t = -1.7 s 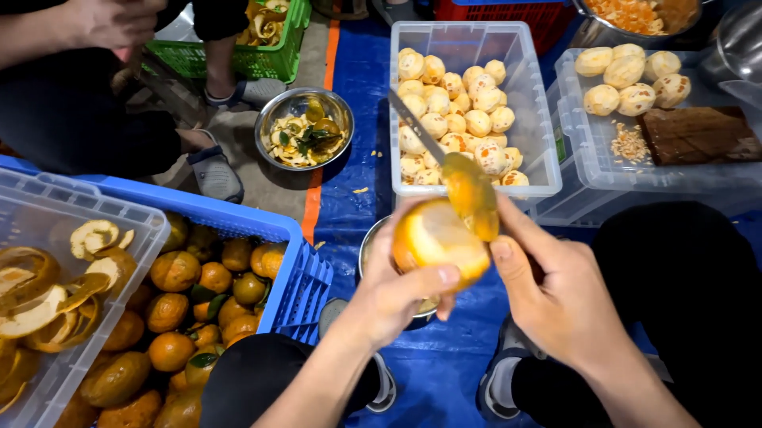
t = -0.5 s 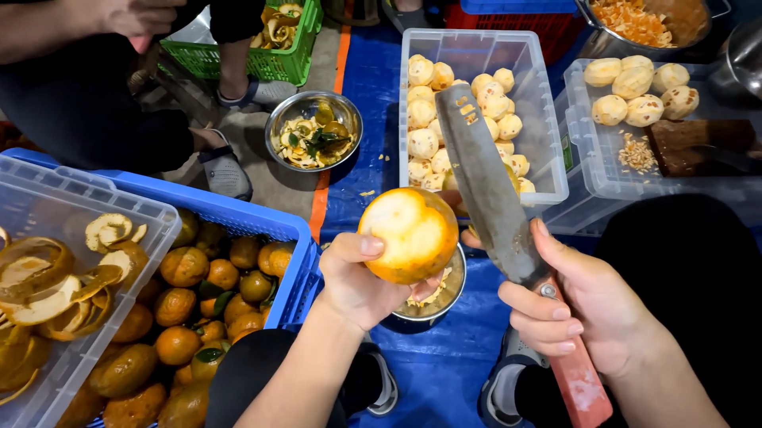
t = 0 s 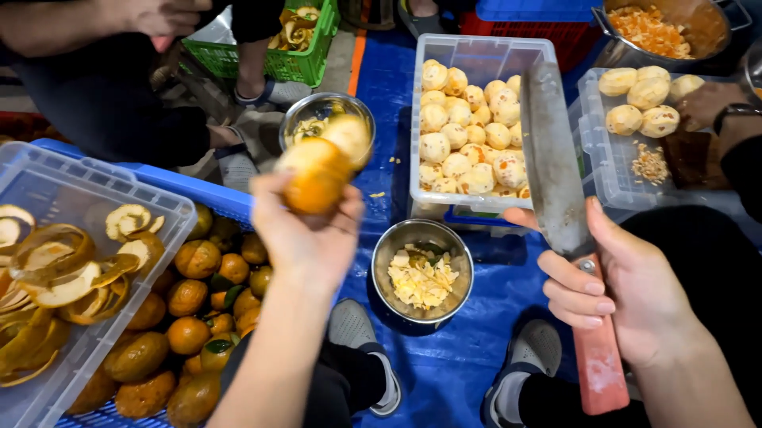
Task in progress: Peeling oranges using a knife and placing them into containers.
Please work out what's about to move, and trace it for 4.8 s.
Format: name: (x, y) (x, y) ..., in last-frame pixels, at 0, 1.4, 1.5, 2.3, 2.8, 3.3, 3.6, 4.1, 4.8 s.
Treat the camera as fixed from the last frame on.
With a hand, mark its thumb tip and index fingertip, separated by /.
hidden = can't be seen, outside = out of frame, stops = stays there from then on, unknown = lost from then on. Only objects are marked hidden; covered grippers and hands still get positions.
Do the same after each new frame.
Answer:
knife with red handle: (569, 232) (483, 240) (482, 239) (461, 240) (454, 233) (446, 230) (446, 236) (459, 227) (495, 216)
partly peeled orange: (312, 176) (447, 212) (445, 216) (432, 220) (427, 218) (421, 218) (422, 220) (437, 231) (448, 230)
left hand: (290, 176)/(311, 165) (448, 219)/(438, 184) (444, 221)/(430, 183) (438, 221)/(415, 201) (435, 221)/(410, 195) (427, 224)/(404, 196) (429, 226)/(410, 193) (445, 232)/(419, 206) (432, 221)/(442, 199)
right hand: (590, 200)/(506, 217) (507, 279)/(510, 212) (505, 282)/(511, 213) (486, 280)/(490, 215) (477, 276)/(483, 213) (471, 272)/(477, 209) (473, 281)/(482, 213) (485, 273)/(492, 210) (511, 244)/(507, 260)

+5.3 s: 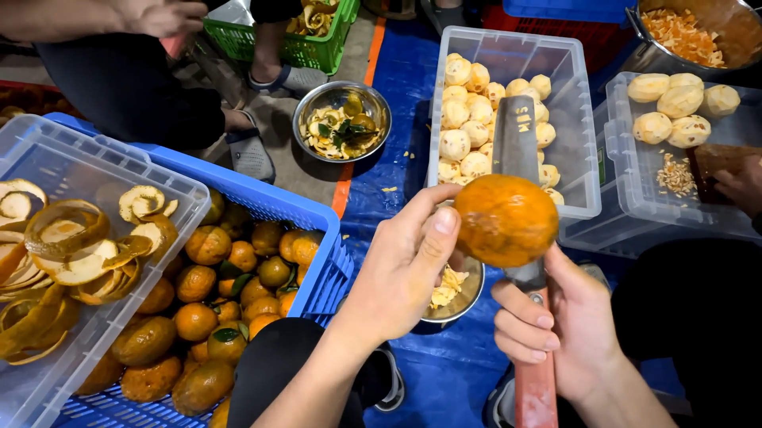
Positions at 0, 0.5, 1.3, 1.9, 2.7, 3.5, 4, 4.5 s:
knife with red handle: (526, 273) (569, 253) (607, 229) (622, 236) hidden hidden (617, 236) (557, 206)
partly peeled orange: (505, 220) (579, 195) (637, 167) (625, 175) hidden hidden (602, 173) (506, 208)
left hand: (447, 212)/(469, 193) (248, 184)/(258, 189) (198, 222)/(190, 222) (374, 235)/(369, 223) unknown
right hand: (547, 241)/(493, 245) (590, 230)/(553, 252) (626, 207)/(548, 181) (655, 212)/(615, 256) unknown

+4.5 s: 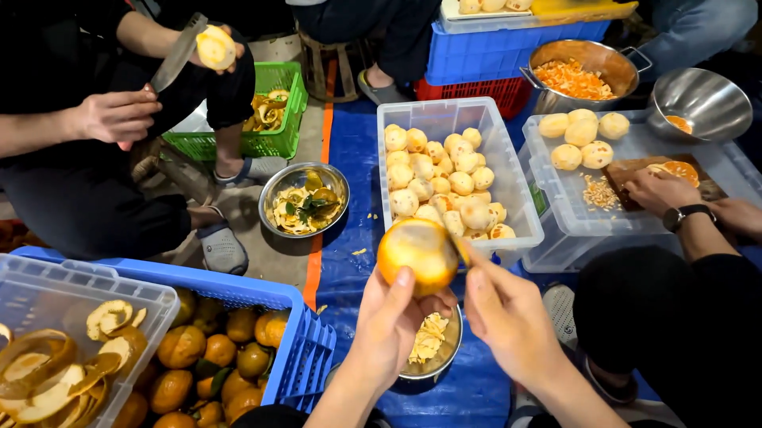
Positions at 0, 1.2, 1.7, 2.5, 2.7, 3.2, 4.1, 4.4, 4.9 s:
knife with red handle: (461, 246) (410, 287) (406, 288) (428, 277) (430, 253) (415, 276) (415, 284) (418, 288) (432, 260)
partly peeled orange: (418, 257) (408, 283) (398, 292) (408, 290) (404, 269) (395, 279) (392, 297) (406, 311) (412, 273)
left hand: (410, 270)/(429, 251) (413, 280)/(394, 243) (403, 296)/(402, 250) (413, 296)/(406, 249) (404, 271)/(405, 243) (406, 281)/(380, 238) (403, 304)/(398, 259) (411, 324)/(409, 264) (417, 273)/(410, 239)
right hand: (474, 276)/(462, 261) (453, 332)/(457, 259) (464, 337)/(456, 264) (479, 318)/(453, 260) (477, 308)/(453, 252) (466, 326)/(456, 259) (473, 328)/(451, 264) (486, 326)/(449, 265) (481, 308)/(454, 248)

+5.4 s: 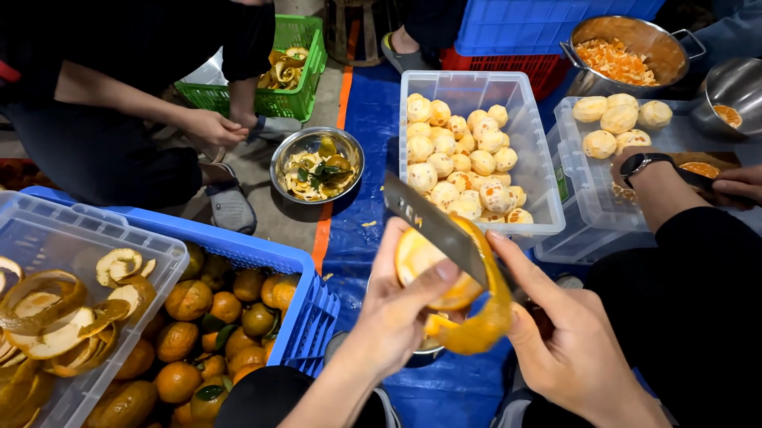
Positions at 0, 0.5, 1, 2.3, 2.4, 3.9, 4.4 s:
knife with red handle: (461, 247) (460, 244) (463, 249) (449, 269) (446, 269) (475, 234) (457, 232)
partly peeled orange: (441, 264) (439, 269) (436, 275) (437, 268) (437, 269) (457, 270) (436, 253)
left hand: (453, 264)/(435, 227) (451, 275)/(446, 233) (452, 293)/(449, 239) (438, 272)/(447, 268) (439, 275)/(450, 262) (454, 266)/(462, 249) (427, 233)/(441, 229)
right hand: (505, 305)/(497, 237) (515, 301)/(495, 237) (513, 308)/(496, 243) (508, 329)/(499, 247) (506, 329)/(499, 245) (515, 303)/(499, 234) (498, 296)/(491, 235)

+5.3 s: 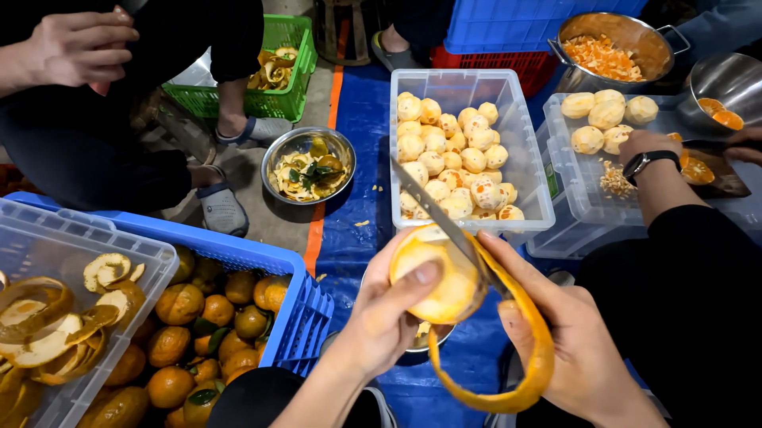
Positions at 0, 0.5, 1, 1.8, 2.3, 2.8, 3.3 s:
knife with red handle: (458, 238) (455, 244) (451, 249) (453, 242) (465, 229) (459, 255) (487, 248)
partly peeled orange: (438, 273) (431, 281) (434, 253) (435, 257) (452, 277) (437, 283) (456, 275)
left hand: (437, 273)/(456, 242) (432, 278)/(453, 243) (415, 237)/(447, 244) (428, 244)/(450, 237) (446, 269)/(466, 255) (433, 276)/(444, 242) (443, 265)/(457, 257)
right hand: (498, 308)/(484, 238) (493, 307)/(473, 245) (485, 312)/(483, 235) (491, 314)/(493, 231) (509, 305)/(486, 233) (506, 321)/(482, 245) (511, 297)/(487, 233)

